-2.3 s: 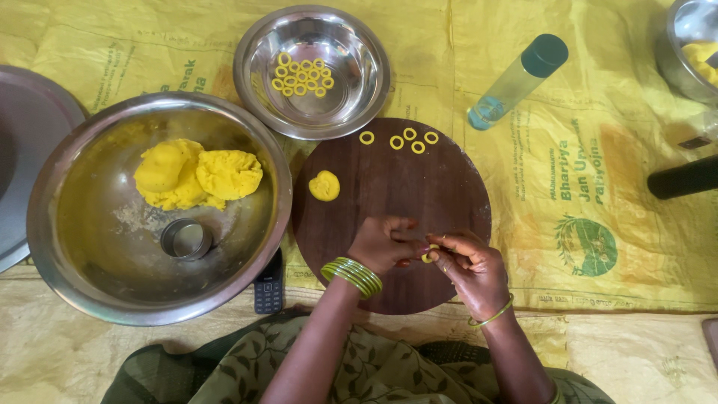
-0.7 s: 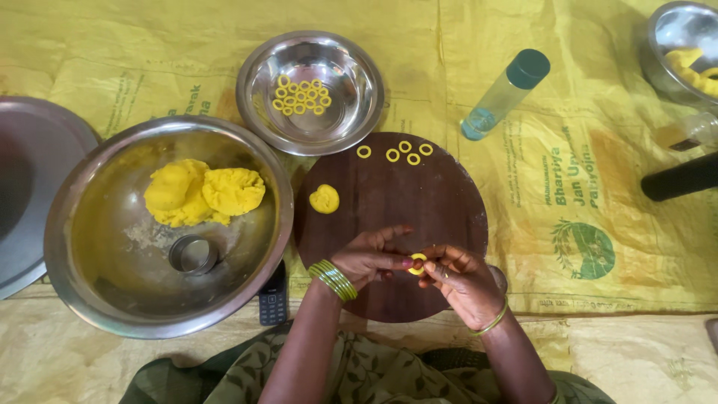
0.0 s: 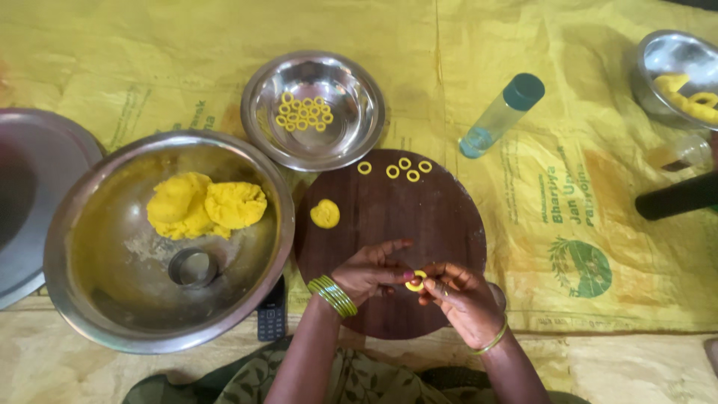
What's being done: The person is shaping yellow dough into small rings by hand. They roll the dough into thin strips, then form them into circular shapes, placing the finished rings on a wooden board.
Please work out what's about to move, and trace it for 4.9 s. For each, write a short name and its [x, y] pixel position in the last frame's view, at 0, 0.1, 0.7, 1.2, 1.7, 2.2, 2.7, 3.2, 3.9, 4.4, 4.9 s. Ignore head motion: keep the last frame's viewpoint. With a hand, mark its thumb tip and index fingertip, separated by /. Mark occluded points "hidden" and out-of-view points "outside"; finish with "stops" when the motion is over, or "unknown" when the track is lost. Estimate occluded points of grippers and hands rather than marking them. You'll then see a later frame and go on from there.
yellow dough ring: [415, 281] [417, 279] [419, 281] [424, 271] [425, 266] [415, 272] [414, 277] [415, 267] [415, 261] [432, 187] [423, 179]
left hand: [409, 274]/[412, 243] [409, 271]/[411, 243] [409, 262]/[408, 245] [417, 270]/[404, 224] [399, 247]/[410, 246] [392, 231]/[425, 243] [398, 234]/[422, 248] [389, 228]/[414, 238] [393, 246]/[374, 256] [404, 287]/[380, 265] [405, 287]/[392, 278]
right hand: [434, 282]/[424, 273] [433, 281]/[424, 272] [436, 279]/[426, 270] [437, 274]/[431, 265] [429, 279]/[430, 264] [435, 273]/[436, 261] [427, 272]/[432, 261] [427, 274]/[423, 264] [422, 271]/[423, 259] [439, 198]/[443, 189] [471, 267]/[462, 236]

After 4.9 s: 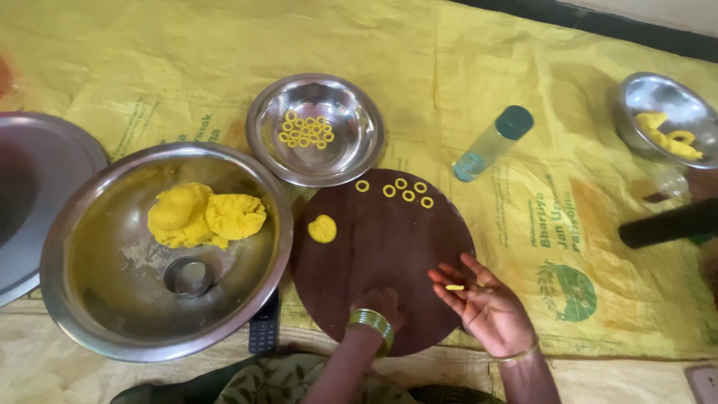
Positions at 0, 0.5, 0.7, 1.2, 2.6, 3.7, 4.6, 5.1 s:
small lump of yellow dough: [321, 229] [321, 229] [321, 229] [321, 229] hidden [400, 287] stops
tiny scrap of yellow dough: [454, 287] [440, 282] [439, 280] [432, 276] [445, 275] hidden hidden hidden
left hand: [404, 307]/[391, 298] [431, 287]/[430, 268] [432, 288]/[429, 268] [424, 281]/[420, 272] [399, 296]/[409, 268] [344, 270]/[346, 251] [424, 345]/[385, 281] [436, 353]/[414, 292]
right hand: [470, 289]/[462, 258] [452, 280]/[453, 264] [451, 276]/[445, 267] [446, 280]/[448, 262] [458, 274]/[451, 268] [398, 348]/[402, 290] [418, 332]/[406, 280] [450, 304]/[428, 269]

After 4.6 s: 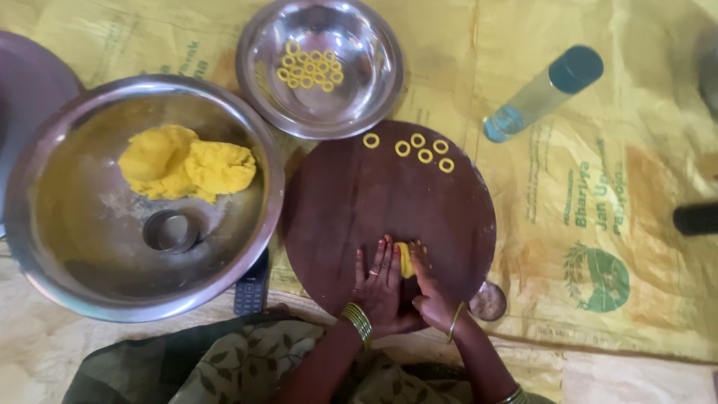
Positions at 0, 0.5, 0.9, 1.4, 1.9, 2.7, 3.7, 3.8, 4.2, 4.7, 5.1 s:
small lump of yellow dough: [404, 259] [399, 258] [396, 254] [393, 259] [390, 265] hidden hidden hidden [388, 244] stops
left hand: [425, 316]/[391, 246] [437, 324]/[421, 260] [443, 307]/[429, 253] [434, 269]/[426, 234] [411, 345]/[401, 283] [414, 225]/[418, 178] [406, 260]/[392, 252] [408, 245]/[393, 244] [387, 226]/[390, 221] [400, 247]/[390, 222] [409, 246]/[397, 237]
right hand: [421, 300]/[413, 245] [458, 276]/[439, 237] [457, 267]/[447, 228] [462, 257]/[457, 223] [456, 256]/[452, 223] [443, 265]/[438, 222] [437, 258]/[439, 220] [437, 256]/[439, 218] [434, 256]/[440, 220] stops

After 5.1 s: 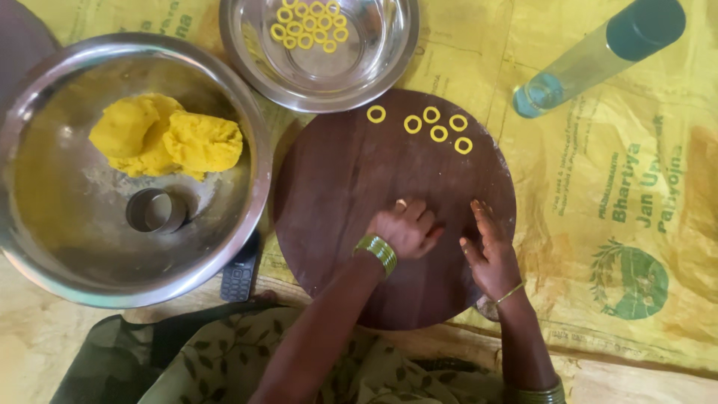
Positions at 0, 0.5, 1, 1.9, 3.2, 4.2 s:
small lump of yellow dough: [410, 230] [410, 228] [404, 233] [391, 233] [432, 194] [417, 234]
left hand: [437, 231]/[424, 220] [415, 277]/[425, 244] [330, 275]/[331, 268] [314, 370]/[325, 346] [376, 336]/[367, 322] [318, 338]/[318, 323]
right hand: [462, 242]/[475, 204] [460, 237]/[471, 202] [396, 248]/[416, 215] [387, 260]/[397, 228] [411, 148]/[458, 104] [407, 226]/[446, 194]

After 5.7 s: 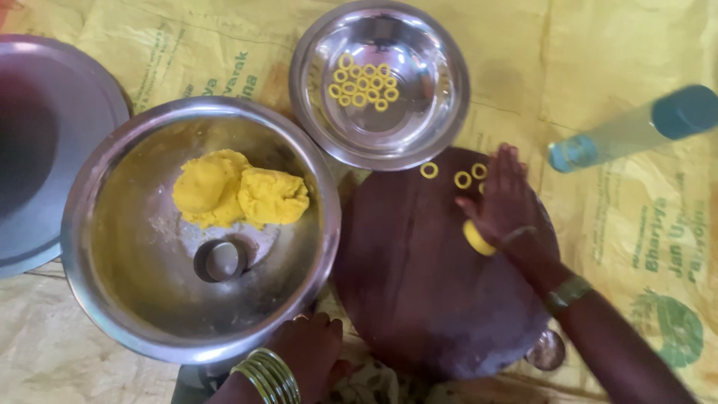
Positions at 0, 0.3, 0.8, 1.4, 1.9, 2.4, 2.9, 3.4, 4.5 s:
small lump of yellow dough: [480, 237] [473, 313] [456, 252] [446, 326] [461, 293] [471, 308] [471, 308] hidden [459, 238]
left hand: [346, 371]/[331, 342] [415, 320]/[394, 311] [442, 258]/[455, 295] [456, 285]/[448, 308] [458, 295]/[442, 320] [458, 300]/[451, 333] [453, 300]/[454, 322] [419, 282]/[417, 290] [356, 336]/[375, 309]
right hand: [456, 198]/[495, 152] [462, 349]/[477, 299] [442, 215]/[472, 173] [434, 331]/[446, 303] [439, 326]/[459, 292] [465, 366]/[476, 355] [512, 322]/[511, 316] [440, 204]/[487, 174] [447, 195]/[496, 163]

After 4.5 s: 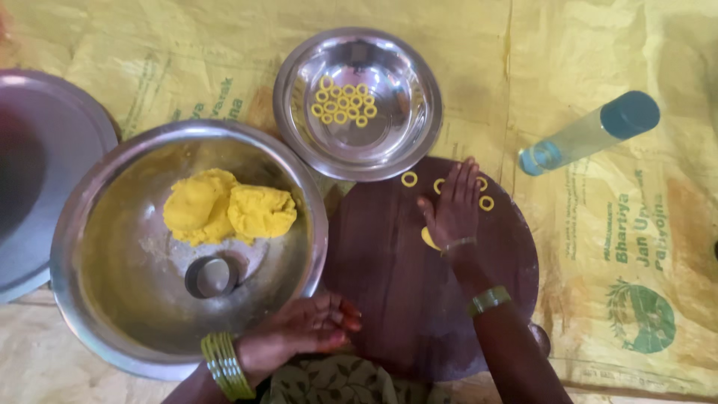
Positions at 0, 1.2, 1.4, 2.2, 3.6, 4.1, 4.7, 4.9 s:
small lump of yellow dough: [432, 237] [418, 263] [438, 303] [450, 311] [459, 390] [474, 399] [459, 384] [452, 381]
left hand: [338, 337]/[356, 311] [368, 302]/[378, 315] [394, 305]/[403, 321] [415, 311]/[430, 323] outside/[463, 374] outside/[463, 369] [456, 371]/[457, 363] [451, 376]/[458, 370]
right hand: [418, 199]/[459, 165] [409, 260]/[434, 225] [411, 335]/[427, 293] [477, 305]/[477, 297] [461, 383]/[448, 345] outside/[482, 380] [483, 377]/[469, 347] [487, 345]/[460, 331]

